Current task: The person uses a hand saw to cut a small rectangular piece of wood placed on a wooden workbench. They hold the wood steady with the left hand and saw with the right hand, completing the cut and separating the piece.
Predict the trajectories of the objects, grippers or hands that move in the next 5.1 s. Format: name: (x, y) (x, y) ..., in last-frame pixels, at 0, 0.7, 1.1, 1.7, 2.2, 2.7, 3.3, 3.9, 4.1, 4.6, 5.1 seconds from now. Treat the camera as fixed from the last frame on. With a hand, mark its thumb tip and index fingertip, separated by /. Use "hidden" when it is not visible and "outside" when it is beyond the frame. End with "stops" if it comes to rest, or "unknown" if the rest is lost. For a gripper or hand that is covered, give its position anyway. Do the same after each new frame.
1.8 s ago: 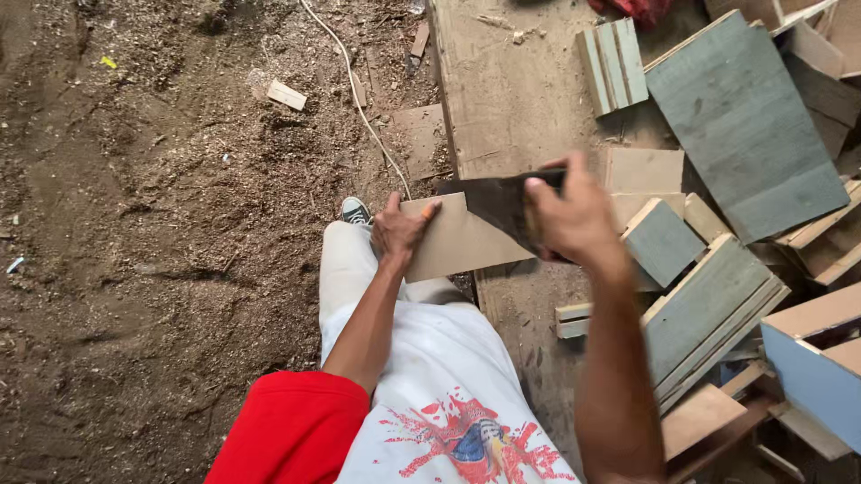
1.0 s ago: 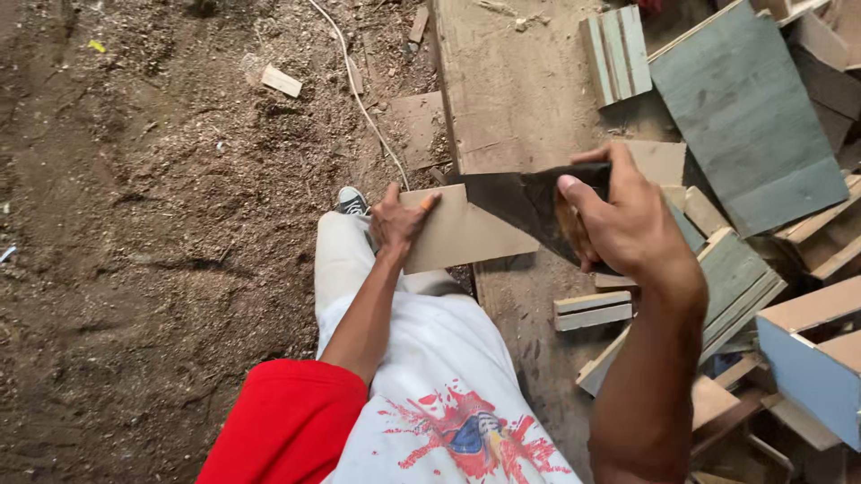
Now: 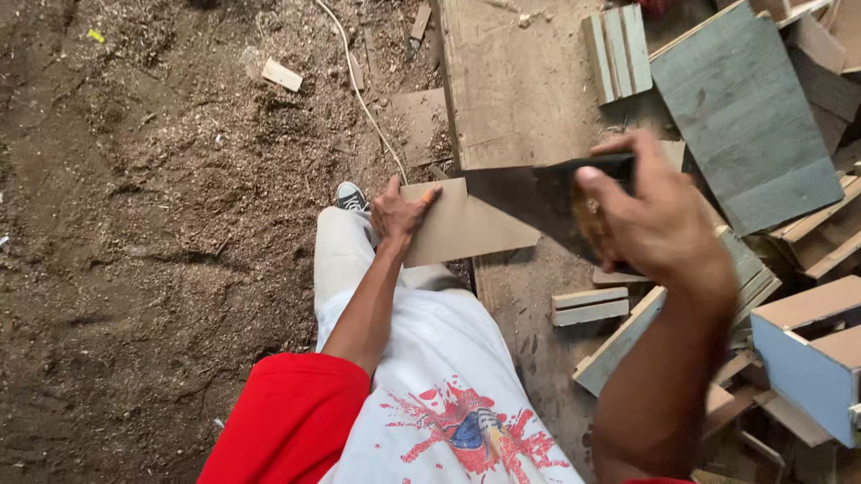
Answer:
hand saw with black handle: (541, 199) (485, 189) (506, 194) (479, 184) (479, 184) (476, 171) (481, 190) (480, 197) (494, 248) (488, 227) (469, 206)
left hand: (439, 193)/(403, 192) (439, 193)/(402, 189) (439, 194)/(404, 192) (441, 196)/(405, 195) (438, 198)/(404, 203) (406, 189)/(410, 205) (420, 194)/(416, 199) (414, 196)/(408, 199) (405, 198)/(399, 202) (408, 202)/(400, 205) (409, 204)/(400, 206)
right hand: (572, 181)/(587, 174) (504, 160)/(524, 153) (532, 166)/(547, 160) (491, 162)/(507, 154) (498, 173)/(511, 161) (503, 246)/(525, 229) (496, 265)/(501, 270) (500, 257)/(508, 270) (521, 308)/(527, 323) (504, 281)/(515, 301) (481, 263)/(493, 283)

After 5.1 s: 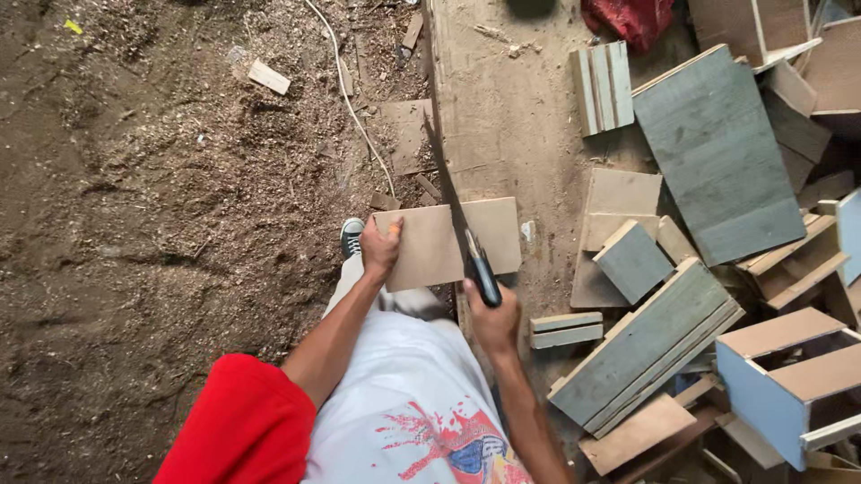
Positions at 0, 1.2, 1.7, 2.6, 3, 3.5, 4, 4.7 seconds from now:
hand saw with black handle: (461, 226) (454, 206) (471, 254) (462, 218) (467, 218) (469, 225) (457, 225) (463, 240)
left hand: (400, 217)/(391, 218) (395, 215)/(382, 219) (398, 215)/(386, 217) (398, 217)/(386, 220) (404, 219)/(394, 222) (408, 222)/(394, 227) (406, 223)/(392, 226) (417, 228)/(393, 222)
right hand: (471, 282)/(481, 302) (464, 267)/(473, 285) (489, 323)/(496, 345) (472, 265)/(482, 283) (477, 271)/(483, 290) (491, 255)/(495, 272) (469, 283)/(471, 293) (472, 307)/(480, 322)

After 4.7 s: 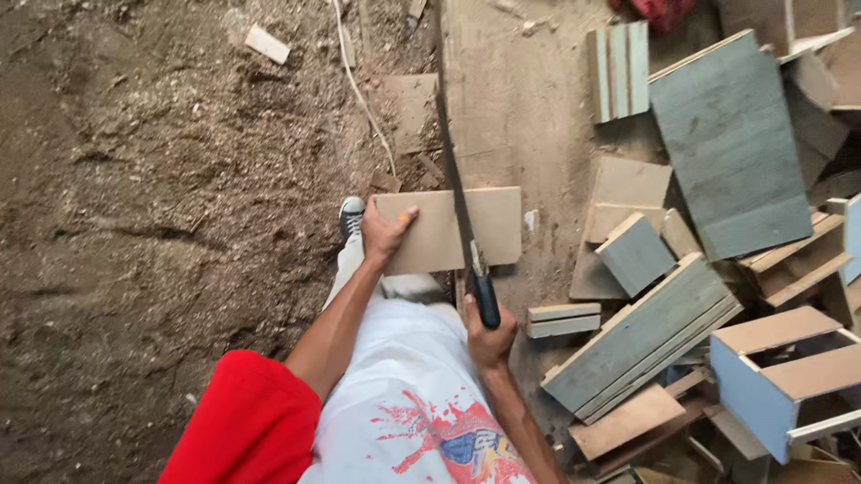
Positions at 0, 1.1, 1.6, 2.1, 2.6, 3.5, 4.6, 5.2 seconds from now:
hand saw with black handle: (465, 226) (478, 240) (472, 185) (476, 190) (461, 180) (467, 159) (465, 184) (459, 181)
tan rectangular wood board: (448, 230) (449, 198) (449, 204) (447, 209) (448, 212) (448, 210) (451, 221) (453, 222)
left hand: (417, 210)/(393, 201) (412, 179)/(386, 171) (413, 183)/(387, 176) (417, 187)/(391, 181) (415, 190)/(389, 184) (417, 194)/(390, 185) (479, 248)/(425, 191) (479, 243)/(428, 191)
right hand: (472, 296)/(480, 311) (488, 312)/(493, 330) (490, 208)/(507, 205) (520, 204)/(533, 193) (488, 175)/(499, 168) (495, 168)/(504, 161) (497, 177)/(508, 169) (475, 194)/(487, 182)

